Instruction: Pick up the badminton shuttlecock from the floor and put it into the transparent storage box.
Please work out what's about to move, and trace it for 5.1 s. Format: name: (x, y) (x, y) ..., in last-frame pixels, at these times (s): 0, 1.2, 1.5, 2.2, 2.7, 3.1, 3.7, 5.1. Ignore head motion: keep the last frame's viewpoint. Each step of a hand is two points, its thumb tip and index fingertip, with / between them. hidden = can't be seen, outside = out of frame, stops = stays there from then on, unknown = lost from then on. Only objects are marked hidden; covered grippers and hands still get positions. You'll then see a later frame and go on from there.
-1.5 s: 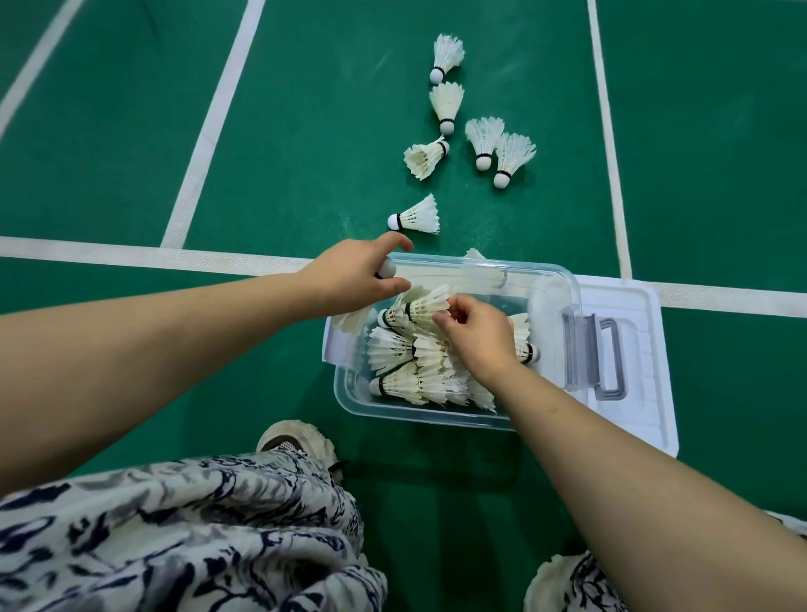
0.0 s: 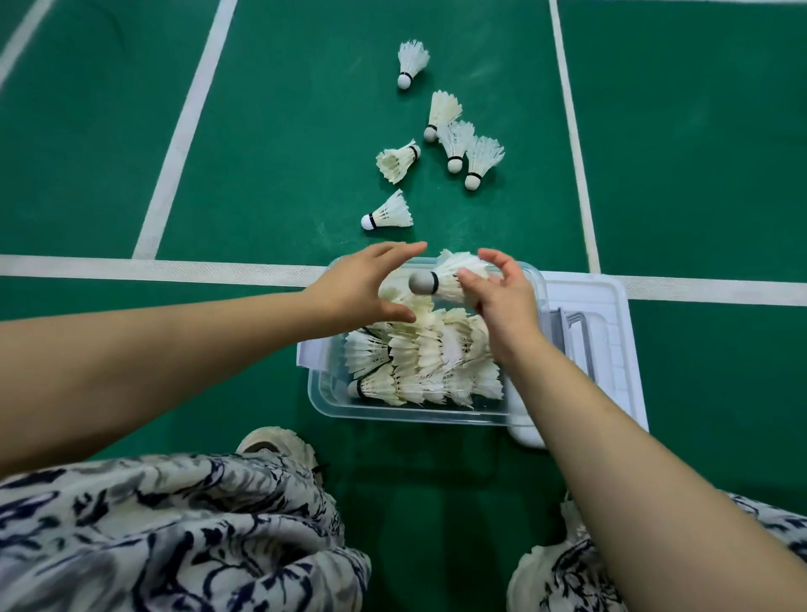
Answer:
white feather shuttlecock: (448, 278) (432, 310) stops
white feather shuttlecock: (388, 213) (388, 213) (388, 213) (388, 213) (388, 213) (406, 223) (425, 267) (415, 207)
white feather shuttlecock: (454, 262) (454, 262) (454, 262) (454, 262) (454, 262) (454, 262) (459, 264) (461, 183)
left hand: (418, 315)/(428, 240) (404, 291)/(405, 218) (379, 223)/(373, 165) (422, 220)/(422, 159) (438, 250)/(433, 198) (395, 220)/(408, 217) (438, 238)/(467, 247) (441, 161)/(444, 161)
right hand: (457, 275)/(473, 254) (442, 293)/(454, 272) (457, 252)/(456, 243) (439, 181)/(445, 159) (453, 239)/(462, 208) (442, 265)/(449, 233) (445, 257)/(455, 243) (447, 204)/(462, 199)

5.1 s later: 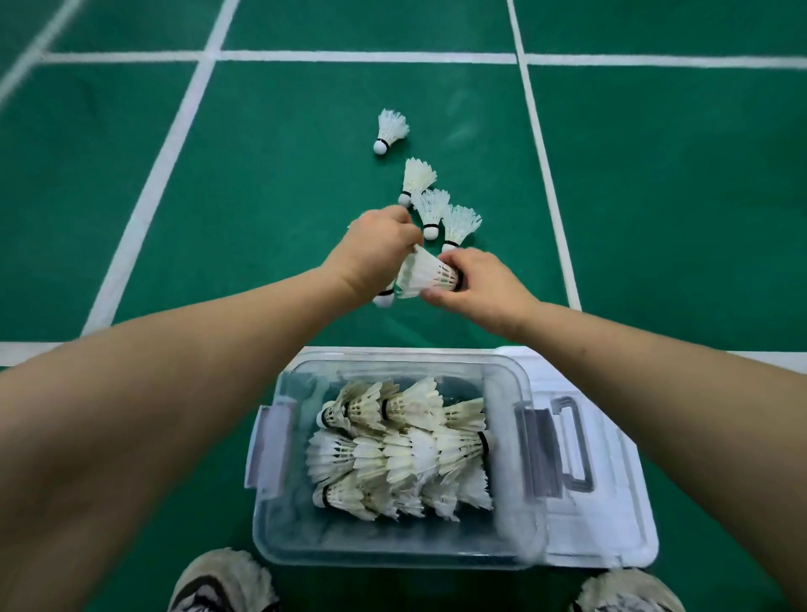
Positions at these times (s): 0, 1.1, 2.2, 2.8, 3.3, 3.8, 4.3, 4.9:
white feather shuttlecock: (385, 288) (371, 397) (396, 386) (455, 389) (479, 418) (444, 407) stops
white feather shuttlecock: (429, 274) (471, 432) (435, 416) (423, 404) stops
left hand: (408, 246)/(412, 243) (362, 360)/(373, 339) (379, 359)/(391, 319) (456, 376)/(484, 300) (428, 365)/(417, 287) (403, 344)/(393, 278) (403, 328)/(384, 259) (454, 258)/(414, 191)
right hand: (416, 292)/(434, 283) (485, 402)/(488, 407) (445, 425)/(447, 405) (448, 386)/(454, 362) (489, 392)/(494, 398) (458, 389)/(458, 393) (469, 390)/(470, 353) (457, 268)/(449, 258)

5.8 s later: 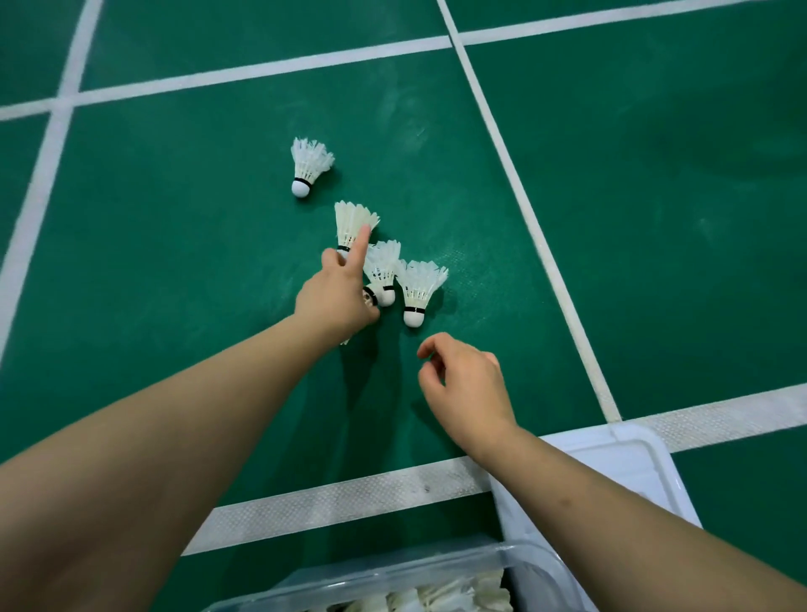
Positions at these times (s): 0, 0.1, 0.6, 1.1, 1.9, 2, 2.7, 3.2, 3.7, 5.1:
cream feather shuttlecock: (359, 309) (370, 298) (389, 320) (384, 307) outside outside outside outside outside outside
frayed white shuttlecock: (383, 269) (383, 269) (401, 305) (395, 313) outside outside outside outside outside outside
frayed white shuttlecock: (419, 290) (419, 290) (429, 304) (424, 296) outside outside outside outside outside outside
left hand: (374, 304)/(362, 222) (388, 297)/(383, 208) (414, 299)/(414, 273) (397, 297)/(393, 285) outside outside outside outside outside outside
right hand: (429, 360)/(418, 351) (426, 358)/(414, 352) (433, 372)/(423, 366) (443, 346)/(436, 327) outside outside outside outside outside outside

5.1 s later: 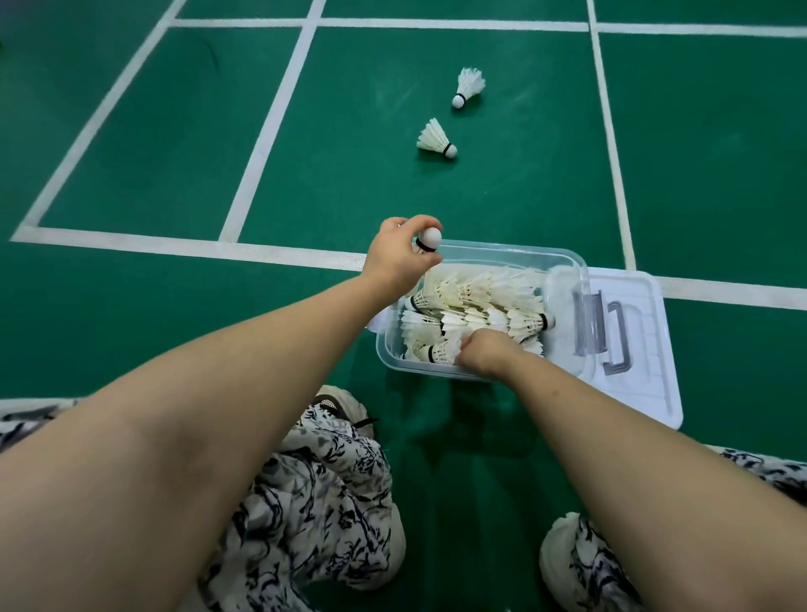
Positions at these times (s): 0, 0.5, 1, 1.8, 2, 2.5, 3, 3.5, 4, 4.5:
cream feather shuttlecock: (422, 247) (448, 284) (502, 286) (465, 319) (472, 329) (487, 337) (478, 349) (466, 353) (474, 351) (474, 351)
left hand: (439, 253)/(438, 228) (469, 286)/(468, 263) (516, 283)/(511, 258) (426, 322)/(434, 307) (421, 321)/(437, 313) (447, 314)/(455, 308) (445, 331)/(456, 330) (451, 336)/(453, 326) (448, 335)/(458, 307) (496, 241)/(485, 245)
right hand: (466, 356)/(462, 360) (478, 332)/(463, 332) (519, 285)/(515, 288) (479, 314)/(485, 295) (490, 319)/(492, 311) (503, 325)/(503, 318) (489, 343)/(485, 337) (482, 356)/(471, 348) (505, 329)/(509, 317) (521, 260)/(515, 257)

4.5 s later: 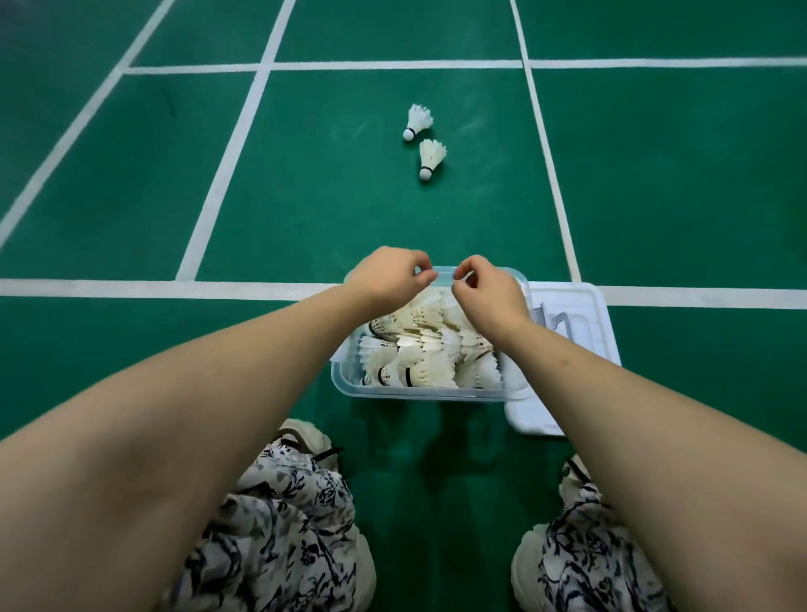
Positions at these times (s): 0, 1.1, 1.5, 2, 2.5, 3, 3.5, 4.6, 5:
cream feather shuttlecock: (431, 158) (431, 158) (430, 166) (454, 168) (447, 214) (480, 336) (466, 351) (492, 329) (481, 344)
left hand: (435, 265)/(427, 269) (437, 177)/(431, 142) (431, 158)/(429, 147) (456, 176)/(451, 167) (471, 196)/(464, 190) (478, 303)/(470, 236) (438, 330)/(416, 277) (451, 285)/(434, 268) (458, 183)/(449, 177)
right hand: (459, 281)/(454, 279) (452, 206)/(461, 191) (459, 201)/(467, 187) (459, 189)/(471, 170) (457, 201)/(464, 198) (495, 330)/(488, 328) (487, 340)/(474, 342) (506, 311)/(510, 329) (519, 197)/(515, 201)

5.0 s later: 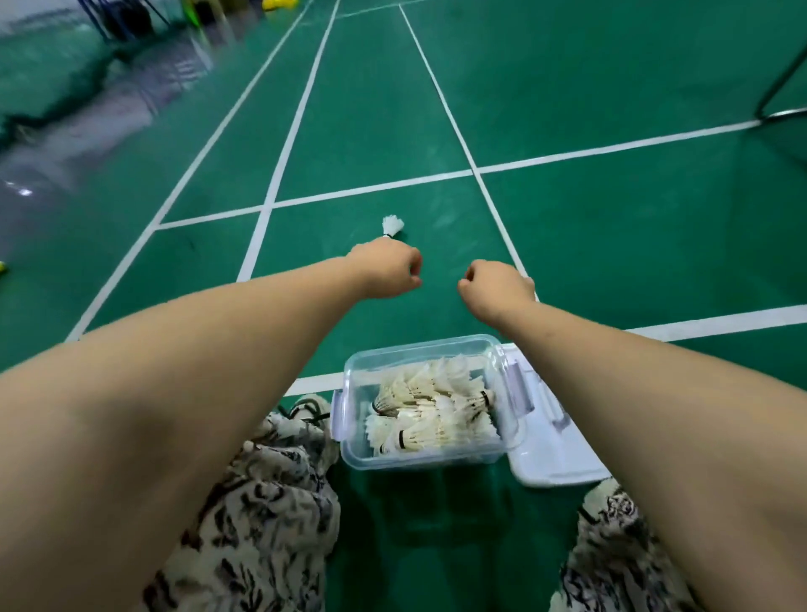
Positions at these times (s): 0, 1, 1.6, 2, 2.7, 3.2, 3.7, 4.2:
frayed white shuttlecock: (392, 227) (392, 227) (394, 230) (415, 226) (414, 228) (408, 242) (438, 284) (472, 359)
left hand: (419, 276)/(414, 272) (406, 218)/(401, 207) (389, 232)/(392, 222) (409, 230)/(412, 204) (407, 236)/(416, 193) (400, 264)/(396, 198) (427, 315)/(431, 231) (439, 377)/(424, 311)
right hand: (469, 278)/(468, 280) (451, 213)/(452, 216) (433, 230)/(440, 230) (435, 235)/(442, 234) (416, 231)/(427, 220) (407, 253)/(410, 254) (427, 300)/(440, 312) (477, 360)/(480, 370)

